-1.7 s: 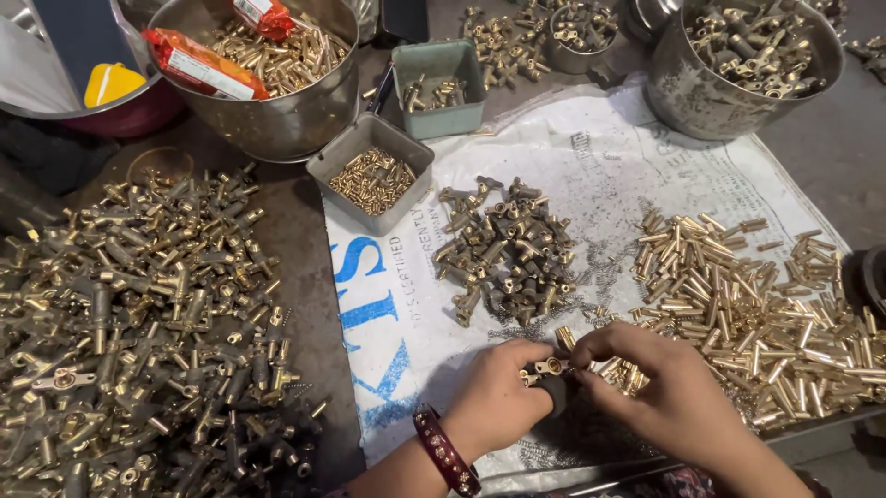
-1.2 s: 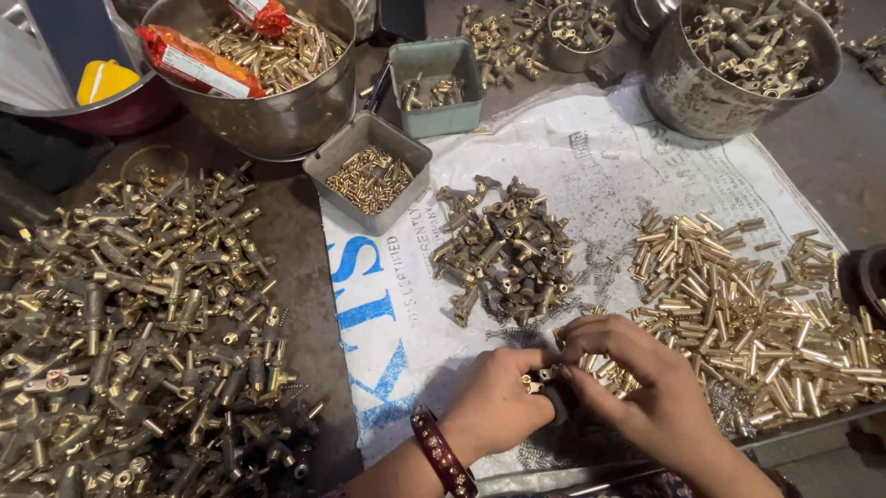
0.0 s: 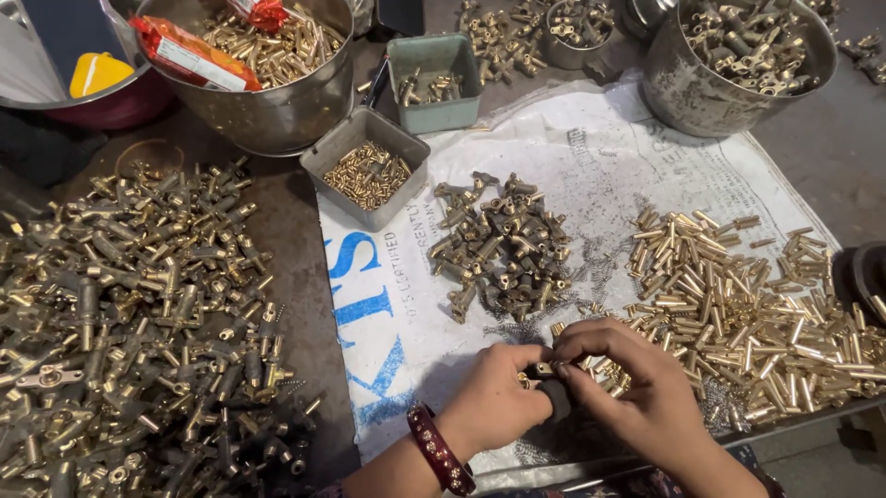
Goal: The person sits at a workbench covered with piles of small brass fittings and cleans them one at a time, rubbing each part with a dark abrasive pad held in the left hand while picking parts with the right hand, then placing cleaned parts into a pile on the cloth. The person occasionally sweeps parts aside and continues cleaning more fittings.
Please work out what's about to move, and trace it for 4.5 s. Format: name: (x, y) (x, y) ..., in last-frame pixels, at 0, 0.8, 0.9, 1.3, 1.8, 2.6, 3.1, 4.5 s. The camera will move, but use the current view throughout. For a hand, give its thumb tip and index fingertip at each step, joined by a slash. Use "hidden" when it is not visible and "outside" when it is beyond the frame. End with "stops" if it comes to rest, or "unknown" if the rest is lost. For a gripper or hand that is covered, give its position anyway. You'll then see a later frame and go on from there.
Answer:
dark abrasive pad: (555, 398) (536, 351) (537, 353) (548, 365) (555, 381) (561, 378) (539, 356) (546, 367)
flanged brass fitting: (540, 369) (519, 333) (522, 334) (530, 344) (542, 357) (541, 404) (530, 390) (536, 349)
left hand: (548, 398)/(571, 375) (535, 356)/(552, 327) (534, 360)/(553, 331) (544, 365)/(556, 341) (555, 381)/(563, 350) (562, 383)/(576, 388) (541, 354)/(558, 372) (557, 365)/(568, 362)
right hand: (572, 375)/(569, 359) (565, 355)/(573, 333) (569, 354)/(576, 330) (591, 370)/(572, 334) (600, 346)/(590, 331) (636, 303)/(628, 286) (623, 279)/(632, 273) (576, 283)/(577, 269)

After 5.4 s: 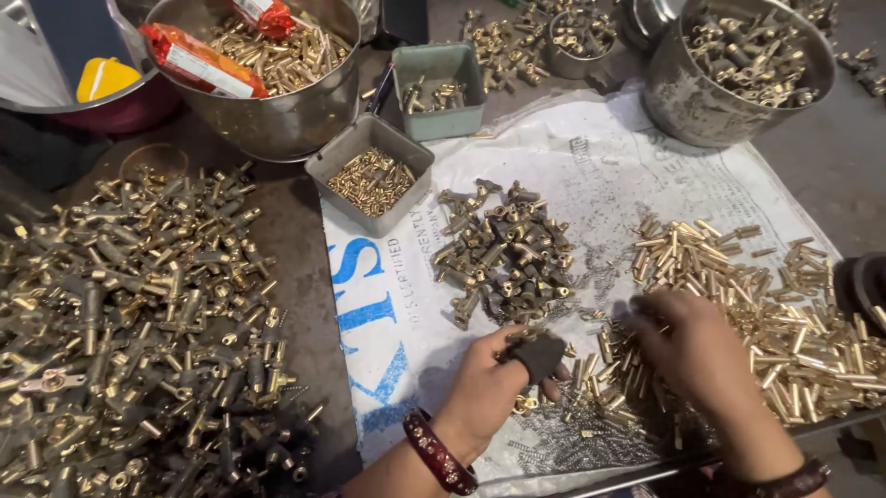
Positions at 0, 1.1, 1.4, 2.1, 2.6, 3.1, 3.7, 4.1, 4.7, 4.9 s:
dark abrasive pad: (540, 356) (555, 396) (556, 395) (559, 386) stops
flanged brass fitting: (521, 342) (544, 371) (543, 369) (554, 361) stops
left hand: (542, 354)/(559, 345) (552, 394)/(566, 365) (554, 392)/(567, 368) (549, 392)/(564, 365) (555, 387)/(562, 362) (561, 385)/(563, 363) (552, 389)/(563, 370) stops
right hand: (634, 317)/(636, 298) (583, 380)/(569, 360) (575, 376)/(568, 355) (621, 344)/(620, 316) (634, 340)/(629, 317) (634, 336)/(642, 317) (589, 355)/(592, 335) (589, 357)/(589, 335) (592, 361)/(580, 341) (588, 367)/(578, 335)

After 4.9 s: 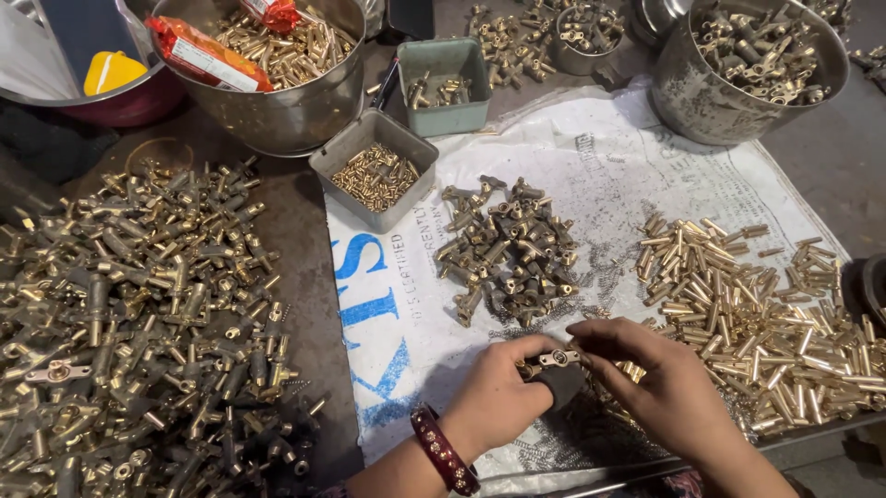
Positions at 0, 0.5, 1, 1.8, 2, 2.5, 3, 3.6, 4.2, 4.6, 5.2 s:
dark abrasive pad: (562, 383) (559, 381) (561, 382) (568, 398) (568, 400) (572, 406) (554, 372) (515, 335) (515, 335) (517, 332) (529, 344)
flanged brass fitting: (558, 357) (555, 355) (557, 356) (561, 370) (559, 374) (559, 381) (542, 408) (526, 374) (529, 376) (530, 374) (530, 384)
left hand: (552, 385)/(569, 363) (552, 383)/(569, 358) (552, 385)/(566, 361) (570, 397)/(583, 376) (574, 399)/(585, 376) (584, 404)/(586, 388) (564, 376)/(573, 394) (523, 325)/(550, 354) (522, 319)/(552, 356) (519, 332)/(536, 337) (530, 346)/(544, 353)
right hand: (592, 363)/(582, 331) (609, 354)/(602, 334) (618, 340)/(609, 325) (620, 338)/(609, 315) (610, 347)/(600, 326) (595, 360)/(587, 347) (576, 388)/(573, 365) (589, 359)/(578, 340) (588, 362)/(581, 344) (589, 353)/(584, 330) (564, 374)/(567, 358)

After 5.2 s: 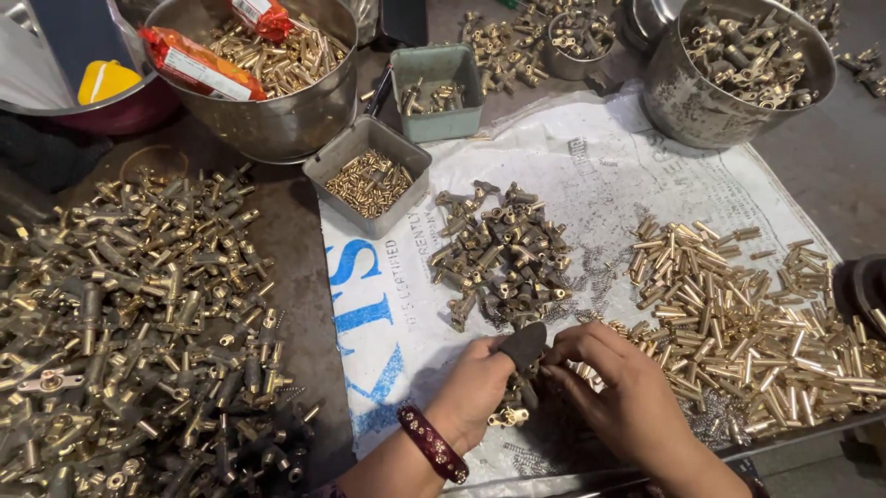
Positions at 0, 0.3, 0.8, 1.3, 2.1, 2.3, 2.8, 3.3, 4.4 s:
dark abrasive pad: (522, 344) (526, 352) (152, 308) (445, 319) (564, 405) (549, 378) (544, 343) (571, 394) (502, 321)
flanged brass fitting: hidden hidden hidden (451, 287) (556, 375) (540, 353) (536, 320) (564, 364) (517, 354)
left hand: (523, 347)/(537, 353) (528, 352)/(546, 362) (187, 330)/(142, 281) (446, 320)/(447, 297) (564, 401)/(578, 373) (545, 384)/(558, 346) (537, 348)/(555, 318) (582, 395)/(578, 385) (507, 319)/(529, 354)
right hand: (556, 374)/(558, 359) (575, 388)/(582, 373) (630, 371)/(632, 356) (629, 354)/(629, 336) (583, 382)/(582, 366) (603, 336)/(590, 326) (589, 334)/(585, 314) (592, 354)/(587, 341) (572, 354)/(563, 332)

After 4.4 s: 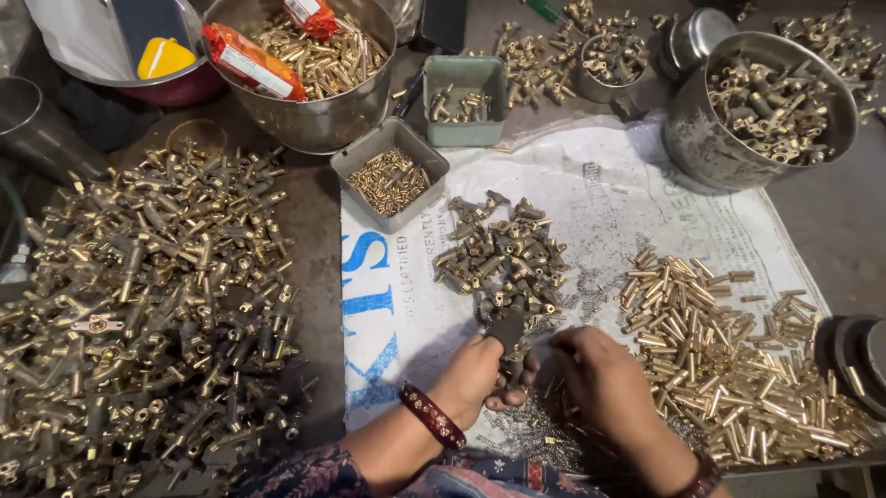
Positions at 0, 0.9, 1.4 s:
dark abrasive pad: (505, 329) (515, 349) (559, 349)
left hand: (510, 328)/(526, 364) (516, 351)/(533, 344) (561, 346)/(582, 312)
right hand: (567, 371)/(562, 348) (567, 330)/(567, 312) (606, 269)/(604, 260)

